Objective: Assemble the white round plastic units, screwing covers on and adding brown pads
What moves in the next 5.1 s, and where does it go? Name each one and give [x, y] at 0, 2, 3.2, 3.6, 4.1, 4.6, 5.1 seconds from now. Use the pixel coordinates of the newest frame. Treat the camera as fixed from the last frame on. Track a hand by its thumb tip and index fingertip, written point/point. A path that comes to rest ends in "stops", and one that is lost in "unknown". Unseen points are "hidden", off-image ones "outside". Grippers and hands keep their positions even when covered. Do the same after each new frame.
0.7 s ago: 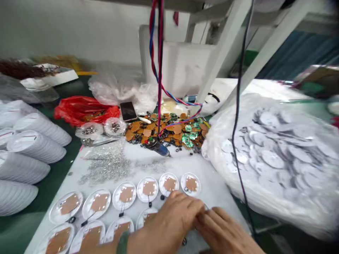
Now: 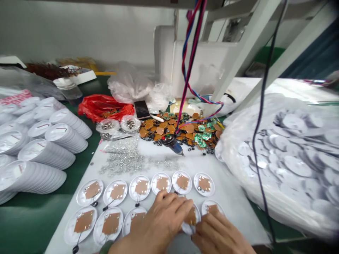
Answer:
white round unit with brown board: [182, 183] [182, 183] [179, 185] [177, 184] [177, 184] [178, 181] [175, 179]
left hand: [182, 221]/[193, 206] [179, 225]/[194, 201] [170, 186]/[185, 173] [162, 189]/[182, 170] [164, 188]/[181, 171] [161, 187]/[181, 170] [151, 192]/[167, 170]

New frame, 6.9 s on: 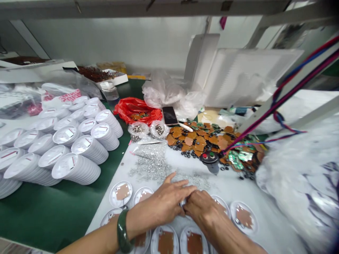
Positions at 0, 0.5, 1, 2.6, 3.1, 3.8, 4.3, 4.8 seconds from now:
white round unit with brown board: [165, 241] [165, 241] hidden hidden hidden outside outside outside
white round unit with brown board: [194, 243] [194, 243] [192, 250] [194, 249] outside hidden hidden [193, 248]
left hand: [184, 212]/[199, 190] [184, 207]/[199, 191] [178, 250]/[204, 235] outside/[198, 219] outside/[200, 227] outside/[169, 236] outside/[169, 236] outside/[168, 230]
right hand: [189, 205]/[185, 212] [191, 218]/[184, 213] outside unknown

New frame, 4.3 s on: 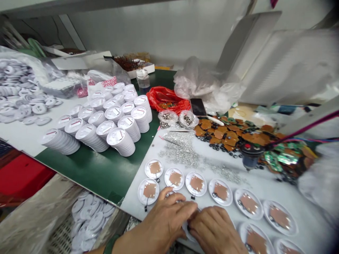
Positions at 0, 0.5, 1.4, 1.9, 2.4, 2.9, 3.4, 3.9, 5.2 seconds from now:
white round unit with brown board: [190, 227] [189, 228] [190, 224] [192, 221] [192, 225] [194, 216] stops
left hand: [185, 231]/[200, 210] [186, 232]/[199, 206] [186, 233]/[198, 207] [184, 226]/[200, 210] [185, 228]/[202, 209] [180, 187]/[196, 176] [187, 183]/[198, 172] [187, 189]/[197, 168] [188, 190]/[198, 166]
right hand: [196, 228]/[190, 231] [189, 227]/[183, 226] [193, 226]/[191, 230] [194, 227]/[187, 231] [201, 222]/[197, 228] [191, 193]/[192, 197] [193, 182]/[188, 182] [195, 183]/[188, 182] [190, 200]/[187, 187]

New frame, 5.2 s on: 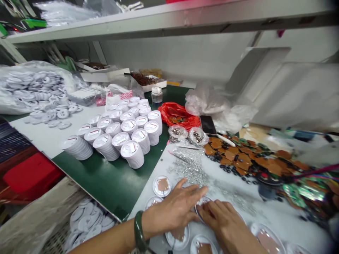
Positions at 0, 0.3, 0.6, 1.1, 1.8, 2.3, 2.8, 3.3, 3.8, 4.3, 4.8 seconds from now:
white round unit with brown board: [154, 204] [154, 204] [154, 204] [154, 204] [154, 204] [154, 204] hidden hidden hidden hidden [151, 212]
white round unit with brown board: [178, 236] [178, 236] [178, 236] [178, 236] [178, 236] [178, 236] [170, 238] [171, 240] [170, 238] [175, 234] hidden
left hand: [198, 216]/[209, 189] [169, 198]/[184, 181] [173, 198]/[186, 185] [171, 200]/[184, 184] [180, 210]/[187, 185] [177, 205]/[187, 186] [160, 238]/[184, 219] [165, 251]/[176, 214] [168, 248]/[180, 215] [165, 244]/[181, 215] [140, 239]/[145, 204]
right hand: [200, 227]/[196, 211] [195, 218]/[184, 209] [175, 204]/[176, 211] [182, 202]/[175, 201] [179, 200]/[177, 206] [184, 210]/[176, 205] [170, 244]/[165, 247] [171, 233]/[166, 234] [172, 237]/[168, 242] [170, 245]/[166, 243] [148, 237]/[148, 234]

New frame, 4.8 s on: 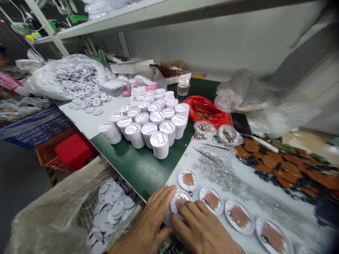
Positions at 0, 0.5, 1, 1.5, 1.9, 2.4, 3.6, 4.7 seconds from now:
left hand: [166, 225]/[173, 194] [174, 218]/[177, 185] [174, 217]/[175, 183] [175, 217]/[176, 185] [175, 215]/[175, 186] [178, 215]/[173, 185] [182, 183]/[192, 167] [181, 179]/[192, 167]
right hand: [178, 225]/[177, 222] [178, 210]/[168, 211] [177, 209]/[170, 210] [180, 198]/[175, 197] [177, 202]/[172, 198] [182, 207]/[177, 201] [190, 190]/[186, 192] [186, 185]/[185, 185]

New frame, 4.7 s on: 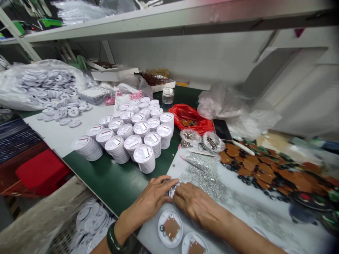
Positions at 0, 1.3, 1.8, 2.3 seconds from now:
right hand: [175, 201]/[174, 202] [176, 201]/[174, 205] [180, 208]/[173, 201] [174, 200]/[176, 202]

